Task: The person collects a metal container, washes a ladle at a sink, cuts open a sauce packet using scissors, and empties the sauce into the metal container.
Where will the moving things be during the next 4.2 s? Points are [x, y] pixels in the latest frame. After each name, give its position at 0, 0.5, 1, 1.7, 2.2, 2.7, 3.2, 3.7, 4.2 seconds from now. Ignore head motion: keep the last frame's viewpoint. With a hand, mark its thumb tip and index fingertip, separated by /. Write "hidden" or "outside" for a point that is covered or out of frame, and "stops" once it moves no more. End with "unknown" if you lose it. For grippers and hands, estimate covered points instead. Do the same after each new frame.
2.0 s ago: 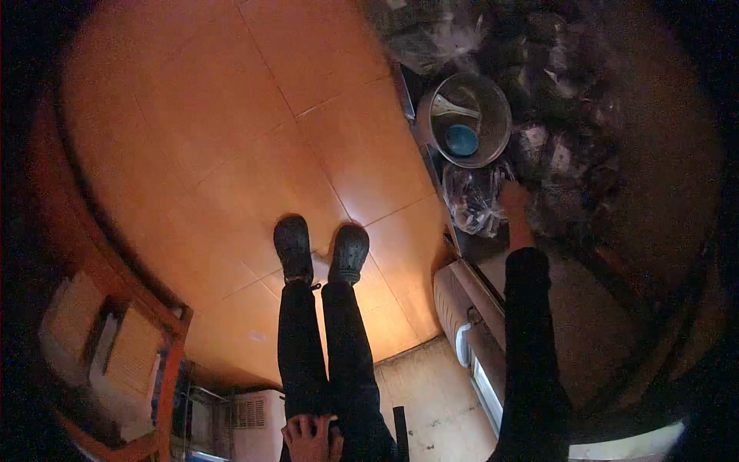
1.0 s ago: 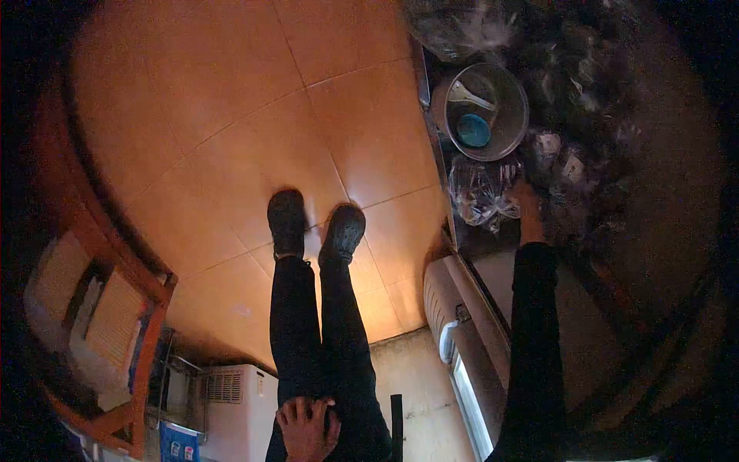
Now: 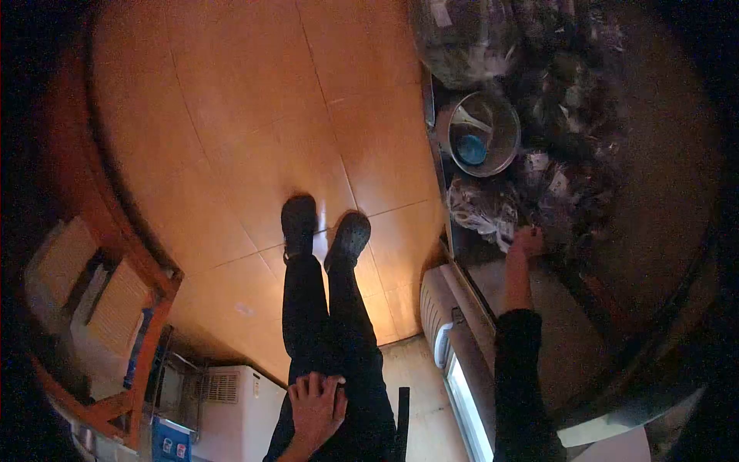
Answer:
dark sauce packet: hidden hidden hidden [553, 230] [542, 238] outside hidden hidden hidden
clear plastic bag of packets: [484, 209] [472, 199] [485, 204] [487, 195] [487, 195] [487, 195] hidden hidden hidden
left hand: [340, 397]/[338, 381] [334, 399]/[329, 384] [338, 396]/[334, 382] [325, 393]/[323, 381] [329, 393]/[325, 380] outside unknown
right hand: [522, 225]/[532, 219] [497, 202]/[495, 194] [522, 219]/[521, 207] [549, 225]/[552, 228] [548, 253]/[546, 258] outside unknown

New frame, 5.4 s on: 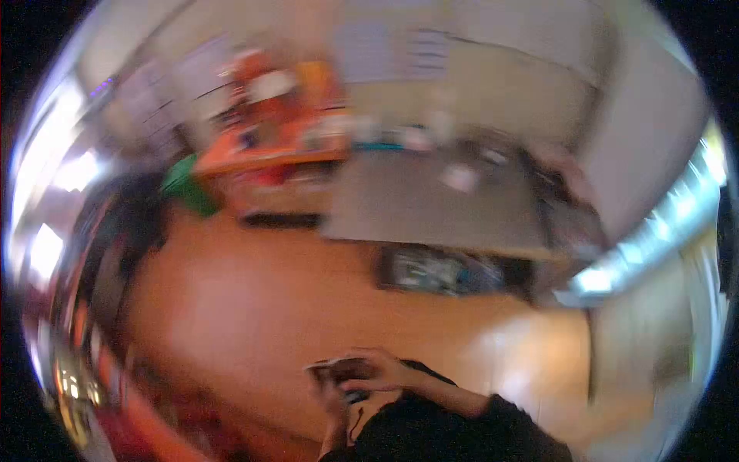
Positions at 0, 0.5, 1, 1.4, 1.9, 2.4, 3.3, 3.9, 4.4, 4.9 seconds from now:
dark sauce packet: [342, 374] [289, 392] [249, 361] [208, 344] [143, 288] [114, 292] [84, 289] [68, 300] [70, 308] [68, 306]
left hand: [324, 371]/[330, 366] [272, 398]/[279, 390] [244, 374]/[251, 370] [209, 350]/[210, 349] [143, 293]/[147, 293] [118, 301]/[119, 300] [86, 294]/[87, 293] [68, 305]/[69, 305] stops
right hand: [347, 390]/[336, 369] [283, 391]/[280, 384] [242, 358]/[239, 351] [198, 344]/[194, 340] [139, 277]/[142, 278] [106, 281]/[109, 283] [81, 282]/[81, 282] [66, 295]/[65, 297] [69, 306]/[69, 308] [68, 305]/[67, 307]

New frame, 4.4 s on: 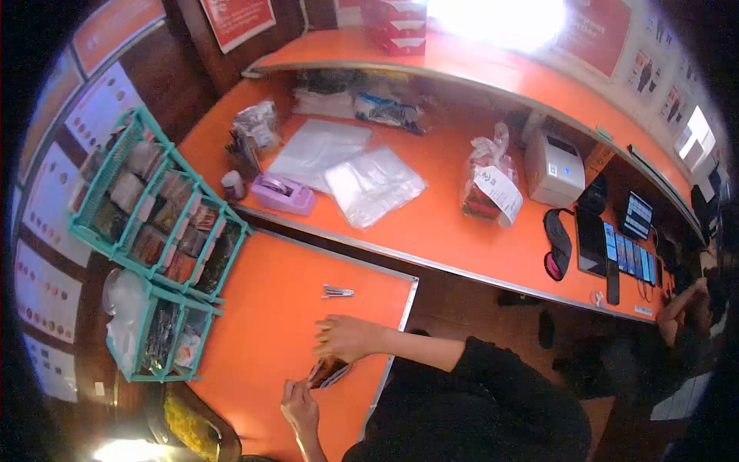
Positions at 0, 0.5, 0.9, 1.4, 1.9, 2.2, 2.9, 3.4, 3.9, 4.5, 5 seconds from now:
dark sauce packet: [328, 371] [324, 375] [283, 386] [268, 321] [282, 325] [284, 329] [286, 340] [283, 334] [283, 333] stops
black-handled scissors: hidden hidden hidden hidden hidden [220, 96] [222, 82] [221, 101] [220, 107] [314, 142] [312, 148]
silver foil pouch: [259, 125] [259, 125] [259, 125] [254, 113] [239, 125] [239, 125] [239, 125] [239, 125] [239, 125] [239, 125] [251, 114]
left hand: [307, 385]/[309, 385] [309, 379]/[312, 377] [257, 398]/[261, 403] [263, 346]/[266, 349] [286, 349]/[284, 350] [292, 355]/[281, 347] [297, 367]/[286, 360] [294, 360]/[286, 358] [291, 357]/[283, 356] [293, 360]/[288, 359] [291, 353]/[295, 354]
right hand: [332, 355]/[320, 350] [327, 370]/[320, 362] [309, 255]/[309, 250] [226, 133]/[225, 128] [218, 127]/[215, 121] [227, 86]/[228, 72] [228, 82]/[227, 70] [229, 109]/[234, 91] [228, 100]/[230, 99] [320, 147]/[326, 142] [222, 118]/[224, 109]

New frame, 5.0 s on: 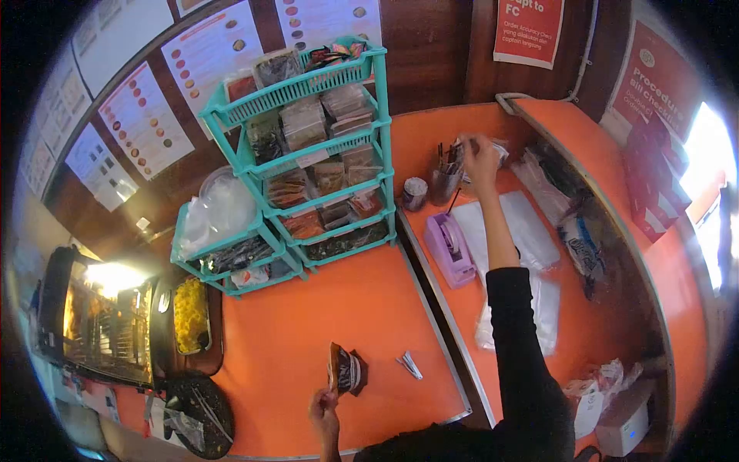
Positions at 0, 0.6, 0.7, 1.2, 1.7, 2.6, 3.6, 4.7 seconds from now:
dark sauce packet: [346, 371] [345, 373] [349, 373] [319, 384] [314, 396] [315, 396] [298, 406] [303, 431]
black-handled scissors: [507, 232] [500, 237] [500, 237] [432, 299] [330, 372] [269, 410] [365, 382] [381, 387]
left hand: [331, 393]/[333, 395] [326, 390]/[327, 396] [327, 386]/[328, 392] [293, 402]/[299, 401] [293, 421]/[296, 419] [299, 428]/[303, 432] [293, 409]/[292, 412] [297, 438]/[296, 439]
right hand: [460, 139]/[468, 130] [505, 243]/[513, 234] [502, 247]/[511, 239] [510, 224]/[517, 217] [326, 367]/[325, 364] [282, 413]/[268, 404] [365, 378]/[369, 374] [310, 414]/[302, 415]

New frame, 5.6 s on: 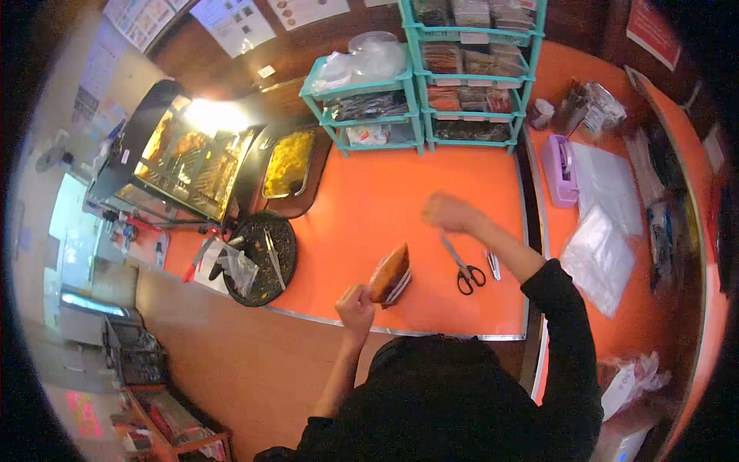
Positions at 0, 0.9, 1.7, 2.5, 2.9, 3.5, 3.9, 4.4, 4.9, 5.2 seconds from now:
dark sauce packet: [390, 277] [396, 242] [399, 240] [390, 242] [392, 239] [388, 234] [386, 232] [384, 234] [391, 243] [388, 240]
black-handled scissors: [464, 269] [460, 265] [395, 277] [387, 277] [387, 255] [382, 247] [385, 242] [384, 233] [407, 216] [430, 241]
left hand: [369, 289]/[369, 292] [383, 253]/[379, 256] [386, 259]/[382, 267] [373, 264]/[375, 266] [376, 265]/[380, 270] [374, 262]/[378, 263] [376, 262]/[378, 262] [378, 264]/[384, 263] [380, 266]/[384, 262] [380, 268]/[382, 271]
right hand: [437, 220]/[435, 219] [464, 282]/[474, 279] [409, 278]/[393, 309] [391, 271]/[388, 298] [389, 250]/[388, 279] [385, 242]/[387, 269] [386, 233]/[390, 261] [382, 232]/[395, 249] [399, 212]/[408, 225] [436, 246]/[447, 247]

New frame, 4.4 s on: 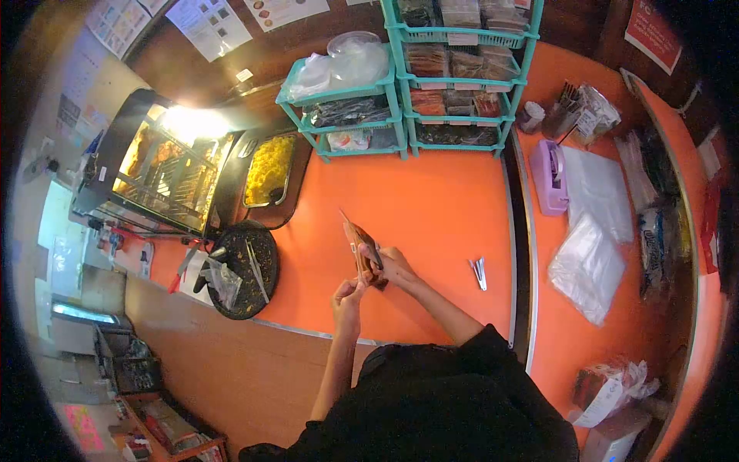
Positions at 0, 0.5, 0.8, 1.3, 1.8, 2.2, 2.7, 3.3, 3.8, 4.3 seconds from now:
dark sauce packet: [365, 251] [372, 259] [369, 256] [368, 254] [360, 267] [259, 323] [154, 348] [103, 341] [98, 309] [81, 279]
black-handled scissors: [365, 249] [390, 229] [414, 253] [420, 269] [420, 269] [420, 269] hidden hidden hidden hidden
thin plastic packet strip: hidden [349, 247] [345, 250] [341, 260] [338, 281] [232, 316] [161, 337] [111, 338] [101, 311] [88, 282]
left hand: [360, 282]/[366, 280] [361, 284]/[366, 280] [361, 286]/[364, 288] [356, 288]/[360, 290] [351, 296]/[353, 294] [268, 331]/[270, 333] [177, 359]/[177, 352] [116, 348]/[117, 337] [102, 320]/[106, 313] [89, 286]/[91, 283]
right hand: [362, 249]/[377, 265] [381, 226]/[390, 238] [419, 258]/[432, 258] [365, 245]/[356, 250] [347, 250]/[352, 250] [234, 314]/[241, 308] [127, 347]/[129, 345] [100, 338]/[103, 340] [91, 305]/[93, 306] [79, 275]/[81, 276]

